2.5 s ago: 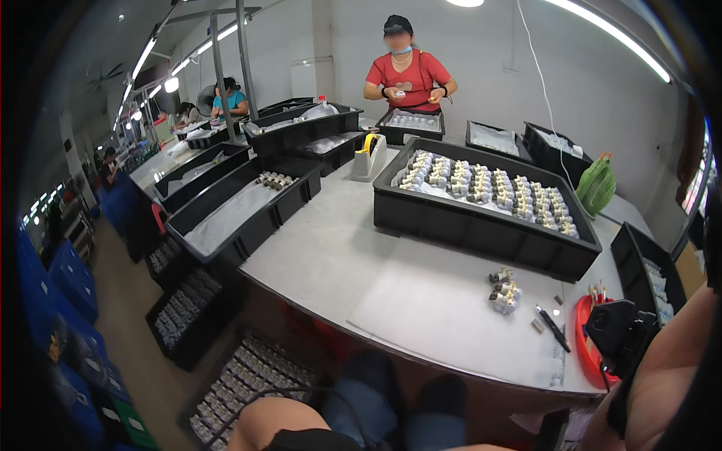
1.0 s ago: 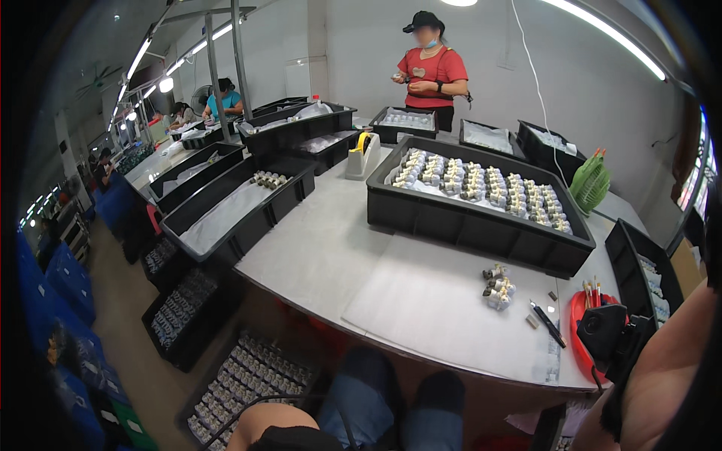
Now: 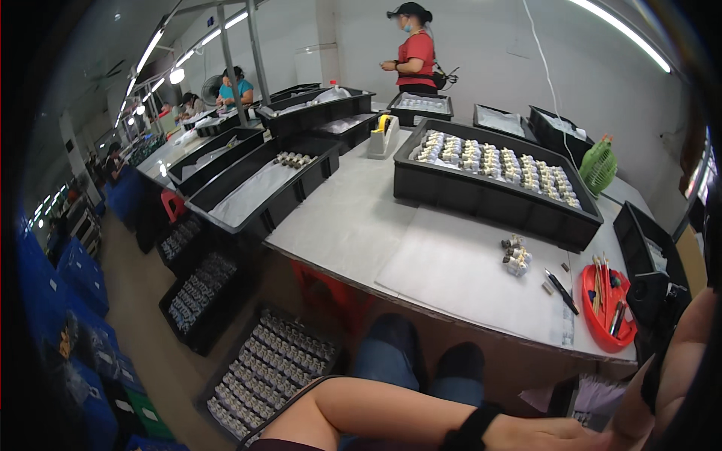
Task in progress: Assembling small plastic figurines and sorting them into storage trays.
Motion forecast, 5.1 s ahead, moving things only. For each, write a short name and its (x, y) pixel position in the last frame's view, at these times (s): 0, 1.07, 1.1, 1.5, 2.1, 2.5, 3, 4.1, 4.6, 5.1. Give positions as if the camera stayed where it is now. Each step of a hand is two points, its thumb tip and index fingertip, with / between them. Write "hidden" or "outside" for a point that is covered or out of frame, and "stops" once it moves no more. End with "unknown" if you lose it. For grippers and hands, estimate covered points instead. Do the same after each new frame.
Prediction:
small figurine with pale blue hair: (516, 266) (516, 266) (516, 266) (513, 258) (496, 287) (481, 289) (485, 290) stops
left hand: outside (361, 415)/(478, 362) (478, 313)/(521, 281) (505, 274)/(520, 264) (497, 276)/(497, 270) (472, 276)/(480, 272) (472, 278)/(478, 276) (474, 282)/(480, 277) stops

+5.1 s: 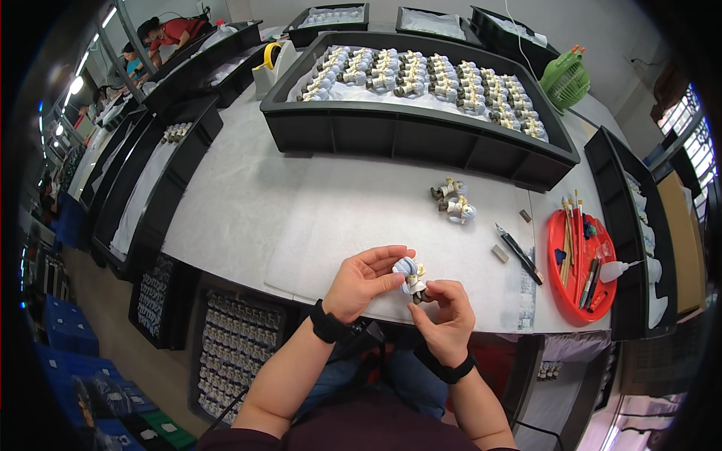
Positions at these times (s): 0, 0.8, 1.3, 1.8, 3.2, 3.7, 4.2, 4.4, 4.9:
small figurine with pale blue hair: (412, 278) (435, 296) (613, 367) (561, 370) stops
small figurine with pale blue hair: (457, 209) (457, 209) (457, 209) (457, 209) (457, 209) (461, 224) (432, 285) (410, 281) (409, 278)
left hand: (397, 271)/(405, 250) (407, 289)/(418, 261) (364, 263)/(372, 247) (352, 258)/(361, 243) (435, 262)/(441, 251) (459, 235)/(465, 213) (427, 282)/(434, 259) (394, 267)/(409, 250) (389, 267)/(401, 252)
right hand: (414, 307)/(428, 283) (445, 306)/(456, 282) (599, 370)/(609, 368) (557, 374)/(562, 371) (567, 375)/(572, 371) (573, 360)/(578, 353) (435, 312)/(441, 289) (426, 300)/(423, 284) (429, 290)/(419, 280)

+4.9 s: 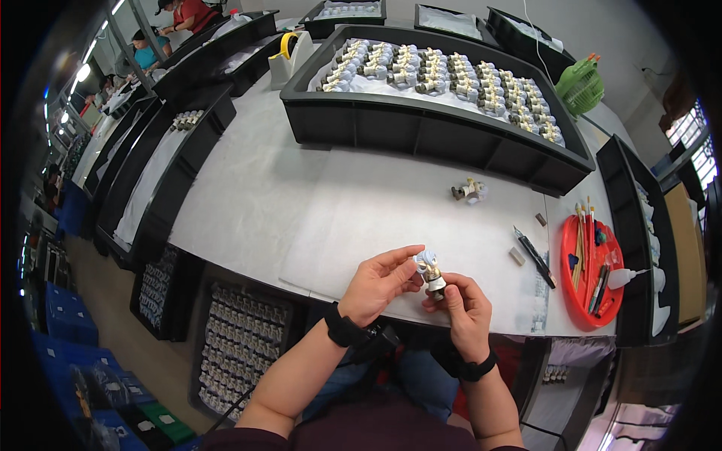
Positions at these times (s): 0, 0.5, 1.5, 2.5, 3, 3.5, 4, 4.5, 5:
small figurine with pale blue hair: (431, 275) (433, 274) (437, 278) (423, 279) (414, 280) (425, 290) (591, 373) (565, 375) (563, 373)
left hand: (411, 263)/(423, 249) (410, 262)/(423, 250) (417, 268)/(422, 257) (406, 264)/(417, 254) (401, 265)/(415, 245) (390, 279)/(399, 248) (364, 259)/(374, 242) (360, 259)/(368, 241) (366, 265)/(372, 244)
right hand: (450, 288)/(440, 277) (454, 285)/(442, 277) (459, 285)/(444, 276) (431, 303)/(444, 282) (425, 305)/(439, 281) (438, 306)/(448, 277) (584, 374)/(592, 374) (561, 378)/(567, 373) (564, 373)/(565, 372)

